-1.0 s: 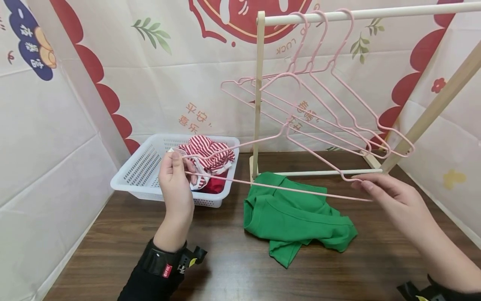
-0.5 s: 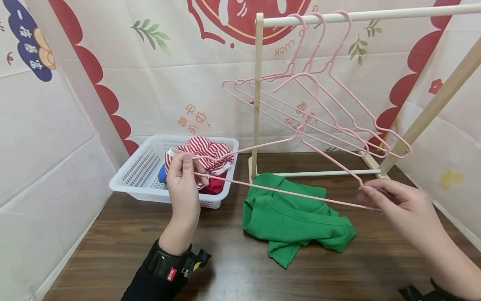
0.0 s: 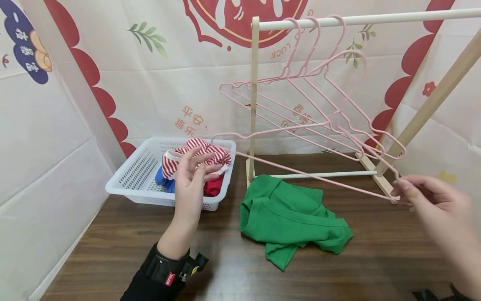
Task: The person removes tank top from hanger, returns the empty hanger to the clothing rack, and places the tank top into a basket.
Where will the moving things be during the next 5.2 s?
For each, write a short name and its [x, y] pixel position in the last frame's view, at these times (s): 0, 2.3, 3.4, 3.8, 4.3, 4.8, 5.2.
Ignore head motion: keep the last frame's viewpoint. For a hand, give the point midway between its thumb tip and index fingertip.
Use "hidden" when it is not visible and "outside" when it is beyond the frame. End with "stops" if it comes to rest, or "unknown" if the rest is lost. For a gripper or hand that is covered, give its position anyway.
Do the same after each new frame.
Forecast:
pink wire hanger: [319, 150] [415, 94] [351, 102] [344, 102] [337, 100] [339, 101] [344, 101]
left hand: [212, 155] [261, 195] stops
right hand: [406, 184] [472, 144] [414, 130] [400, 129] [391, 126] [395, 125] [398, 123]

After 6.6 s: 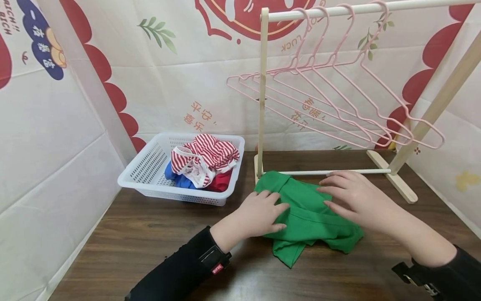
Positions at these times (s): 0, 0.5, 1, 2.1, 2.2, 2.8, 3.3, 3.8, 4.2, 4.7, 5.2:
green tank top: [303, 216] [303, 216] [302, 216] [303, 231] [302, 231] [292, 219] [277, 191] [265, 172] [242, 160] [205, 146] [180, 140]
left hand: [295, 216] [297, 225] [298, 224] [288, 231] [286, 229] [279, 203] [267, 180] [246, 163] [222, 151] [186, 138] [162, 136]
right hand: [328, 197] [328, 206] [326, 207] [328, 210] [328, 209] [326, 199] [332, 190] [334, 187] [322, 183] [306, 182] [299, 185]

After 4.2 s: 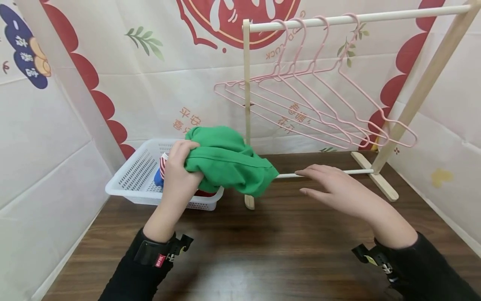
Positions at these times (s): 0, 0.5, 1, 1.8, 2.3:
green tank top: [227, 161] [192, 149] [168, 145] [158, 159] hidden
left hand: [210, 155] [174, 143] [150, 141] [143, 157] unknown
right hand: [306, 182] [292, 182] [285, 185] [274, 189] unknown

